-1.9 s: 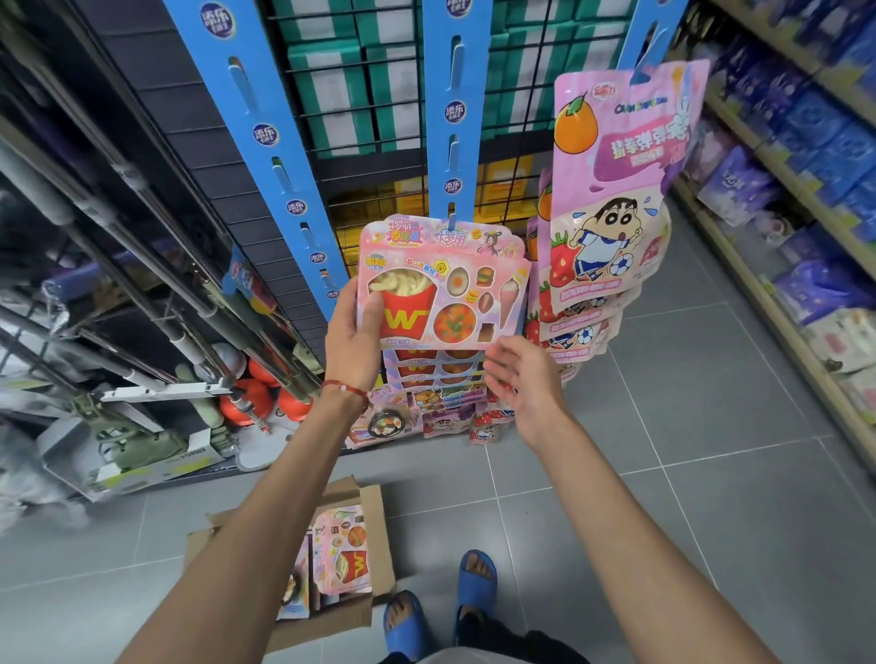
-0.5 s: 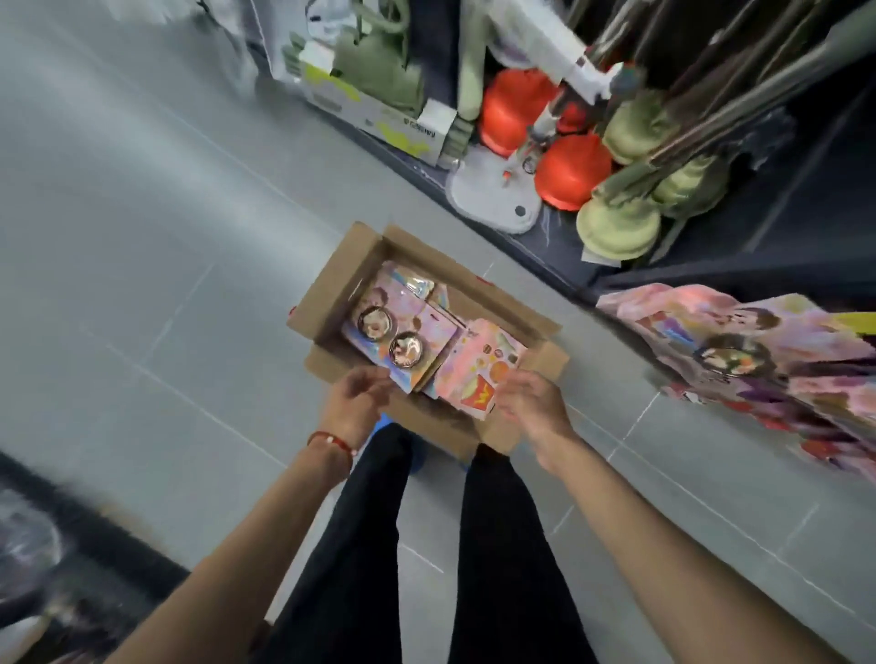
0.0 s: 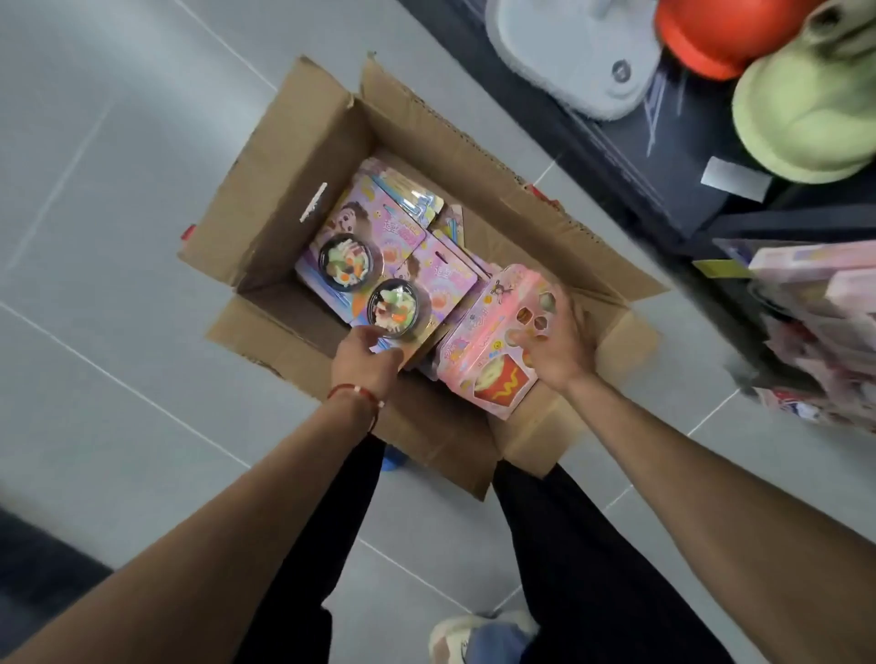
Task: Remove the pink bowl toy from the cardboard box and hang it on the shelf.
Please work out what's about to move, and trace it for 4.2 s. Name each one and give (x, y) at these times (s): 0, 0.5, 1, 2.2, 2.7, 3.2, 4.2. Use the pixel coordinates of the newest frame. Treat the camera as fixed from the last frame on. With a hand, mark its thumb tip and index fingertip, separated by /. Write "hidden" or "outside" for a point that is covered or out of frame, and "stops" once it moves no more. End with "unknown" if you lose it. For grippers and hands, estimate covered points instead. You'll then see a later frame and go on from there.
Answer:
pink fast food toy box: (498, 342) (491, 347) (502, 356) (531, 366) (685, 460) hidden hidden
pink bowl toy pack: (407, 297) (410, 295) (405, 288) (390, 301) (467, 374) hidden hidden
left hand: (402, 351)/(385, 336) (419, 342)/(385, 324) (417, 308)/(370, 322) (410, 317)/(325, 318) (461, 429)/(339, 350) unknown
right hand: (507, 333)/(549, 288) (496, 349)/(536, 306) (513, 339)/(545, 330) (561, 349)/(577, 358) (787, 500)/(792, 485) unknown

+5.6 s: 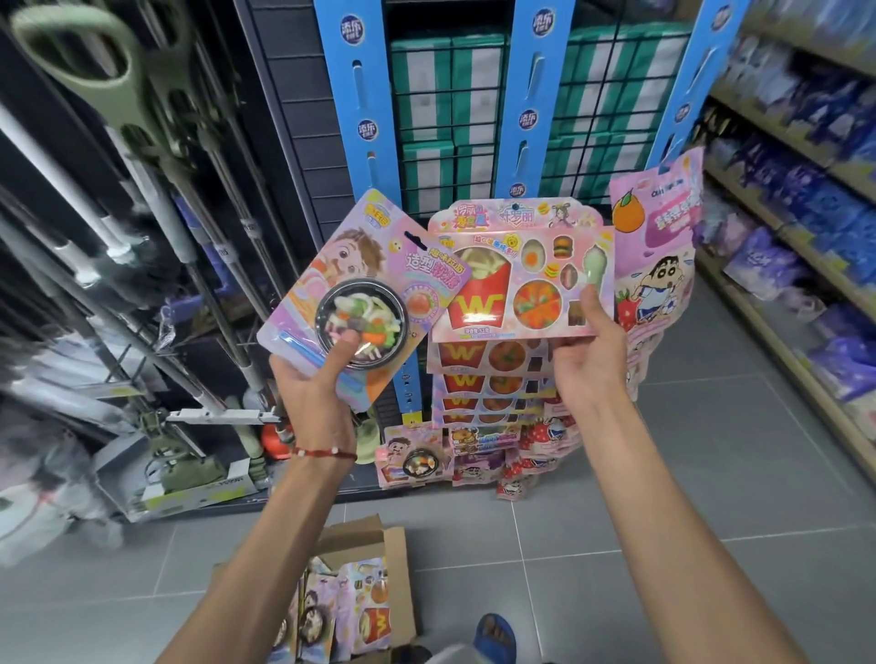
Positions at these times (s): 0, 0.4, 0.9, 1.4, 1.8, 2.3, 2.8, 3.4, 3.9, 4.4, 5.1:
pink fast food toy box: (521, 271) (520, 278) (518, 275) (513, 292) (517, 293) (517, 293) hidden hidden hidden hidden hidden
pink bowl toy pack: (363, 304) (361, 304) (370, 304) (371, 320) (336, 381) (338, 477) (386, 449) (398, 452) (398, 450) (410, 444) (412, 433)
left hand: (358, 337)/(318, 326) (358, 336)/(320, 327) (365, 334)/(324, 323) (372, 349)/(334, 341) (325, 409)/(291, 406) (328, 494)/(309, 496) (375, 478)/(372, 475) (391, 482)/(387, 475) (397, 480)/(391, 468) (416, 473)/(407, 472) (418, 465)/(403, 472)
right hand: (572, 289)/(568, 284) (573, 290)/(567, 287) (571, 285)/(565, 285) (565, 303)/(564, 311) (505, 382)/(513, 381) (422, 509)/(420, 502) (439, 488)/(435, 484) (446, 480)/(442, 476) (446, 491)/(441, 487) (450, 484)/(445, 481) (451, 495)/(446, 492)

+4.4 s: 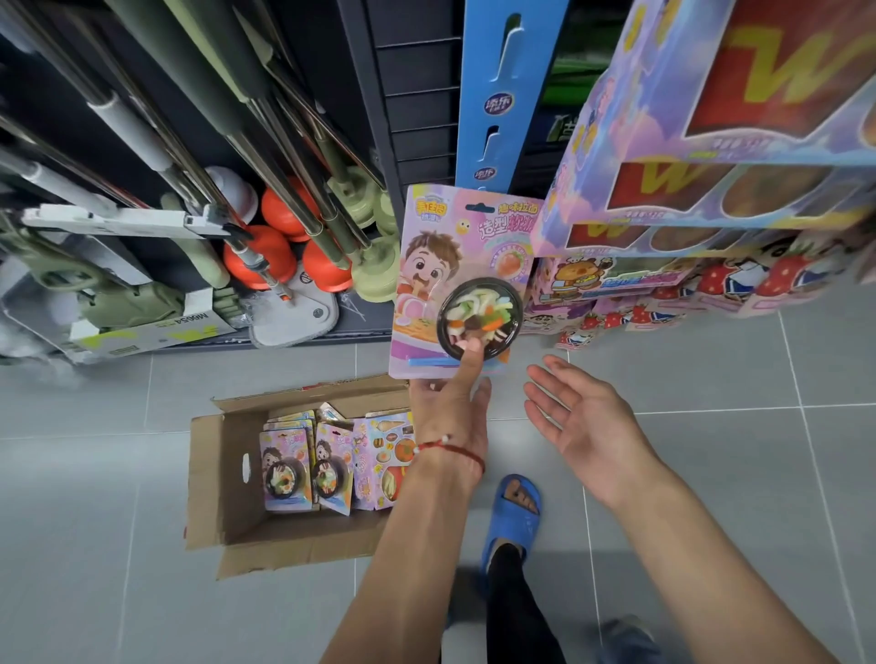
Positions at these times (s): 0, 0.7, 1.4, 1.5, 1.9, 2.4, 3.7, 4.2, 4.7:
pink bowl toy pack: (468, 285) (477, 266) (478, 264) (478, 264) (478, 269) (473, 277) stops
blue-pink fast food toy box: (386, 461) (386, 461) (386, 461) (386, 461) (386, 461) (386, 461) (386, 461) (381, 462) (369, 471)
left hand: (487, 344)/(465, 337) (493, 330)/(461, 341) (495, 322)/(469, 331) (495, 321)/(471, 331) (493, 320)/(471, 331) (501, 342)/(468, 346) (282, 499)/(278, 496) (333, 467)/(320, 489) (323, 462)/(305, 489)
right hand: (552, 365)/(538, 357) (552, 384)/(538, 375) (556, 371)/(542, 364) (557, 371)/(543, 364) (552, 375)/(538, 368) (548, 378)/(533, 369) (350, 463)/(357, 445) (375, 452)/(382, 418) (366, 468)/(367, 437)

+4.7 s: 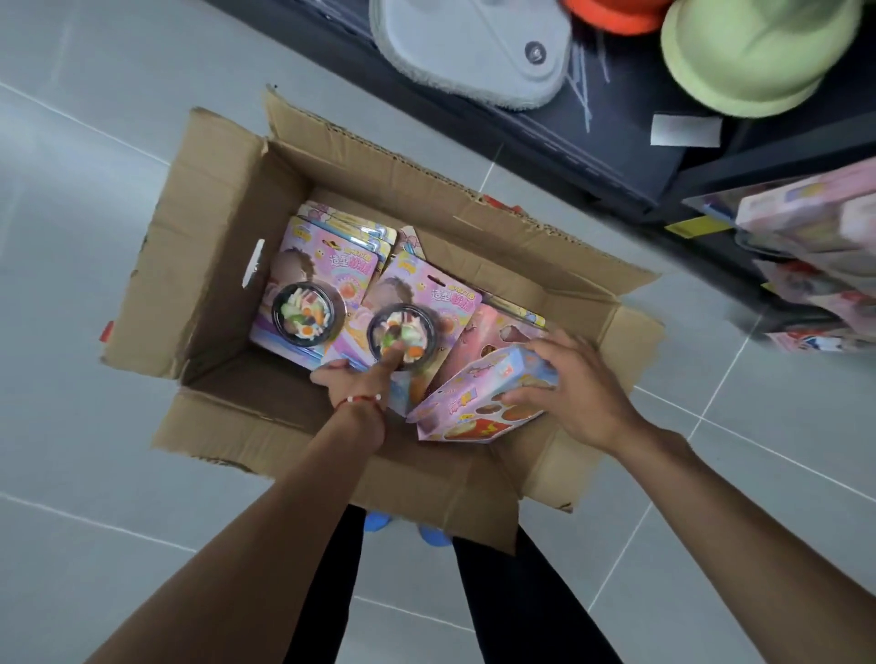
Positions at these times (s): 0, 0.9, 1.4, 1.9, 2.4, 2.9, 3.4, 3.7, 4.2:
blue-pink fast food toy box: (486, 397) outside hidden hidden hidden hidden hidden hidden hidden

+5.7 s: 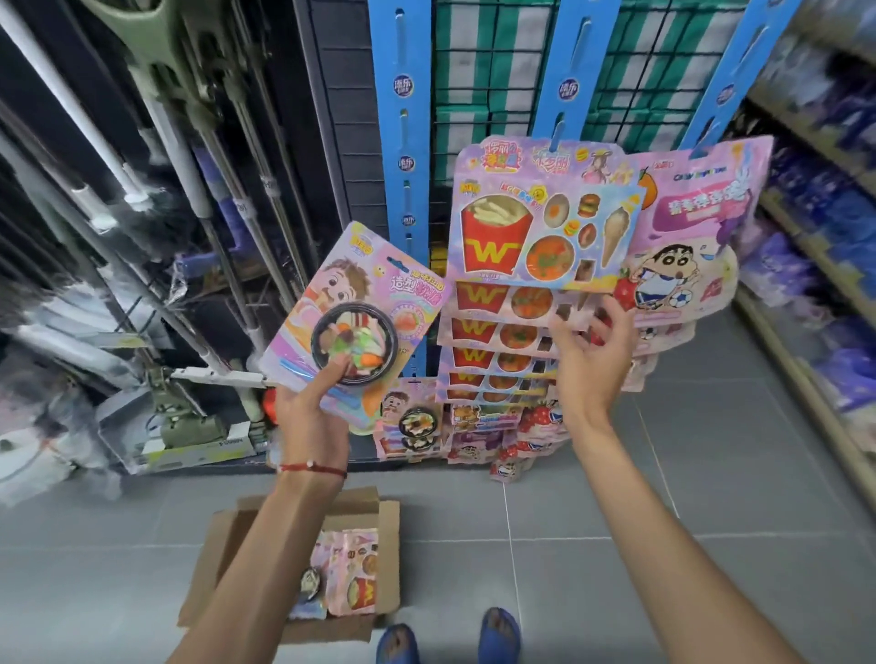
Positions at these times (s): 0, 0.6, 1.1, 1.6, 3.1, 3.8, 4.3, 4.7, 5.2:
pink bowl toy pack: (355, 329) (357, 436) (385, 411) (392, 393) (409, 395) stops
left hand: (344, 360)/(328, 339) (354, 457)/(338, 445) (385, 447)/(374, 433) (400, 429)/(381, 414) (411, 429)/(404, 423) (353, 509)/(343, 500) (240, 581)/(234, 576) (265, 596)/(263, 593) (307, 577)/(302, 608)
right hand: (556, 315)/(598, 296) (439, 463)/(450, 445) (431, 455)/(437, 442) (431, 452)/(435, 439) (423, 442)/(428, 433) (372, 481)/(373, 470) (295, 557)/(294, 549) (320, 565)/(324, 548) (338, 563)/(350, 540)

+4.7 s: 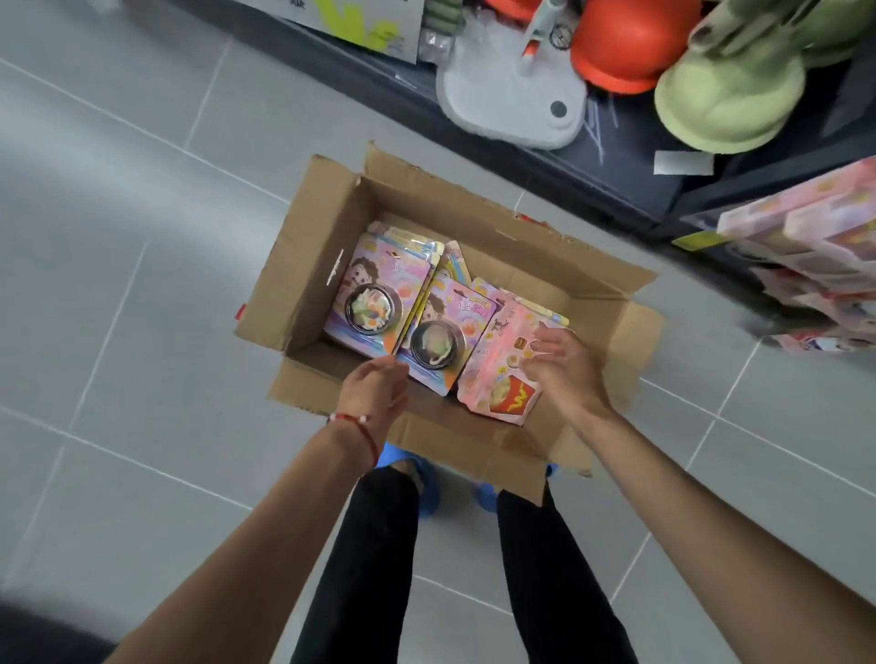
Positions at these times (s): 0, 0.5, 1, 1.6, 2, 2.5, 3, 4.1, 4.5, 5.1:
pink fast food toy box: (511, 360) (504, 359) (498, 359) (549, 395) (831, 428) hidden hidden hidden hidden hidden
pink bowl toy pack: (443, 333) (445, 330) (458, 312) (456, 333) (525, 315) hidden hidden hidden hidden hidden
left hand: (406, 371)/(403, 364) (437, 329)/(414, 357) (446, 323)/(424, 348) (453, 340)/(428, 368) (531, 344)/(478, 362) unknown
right hand: (516, 369)/(528, 339) (502, 344)/(522, 313) (508, 355)/(538, 332) (585, 396)/(596, 366) outside/(868, 419) unknown

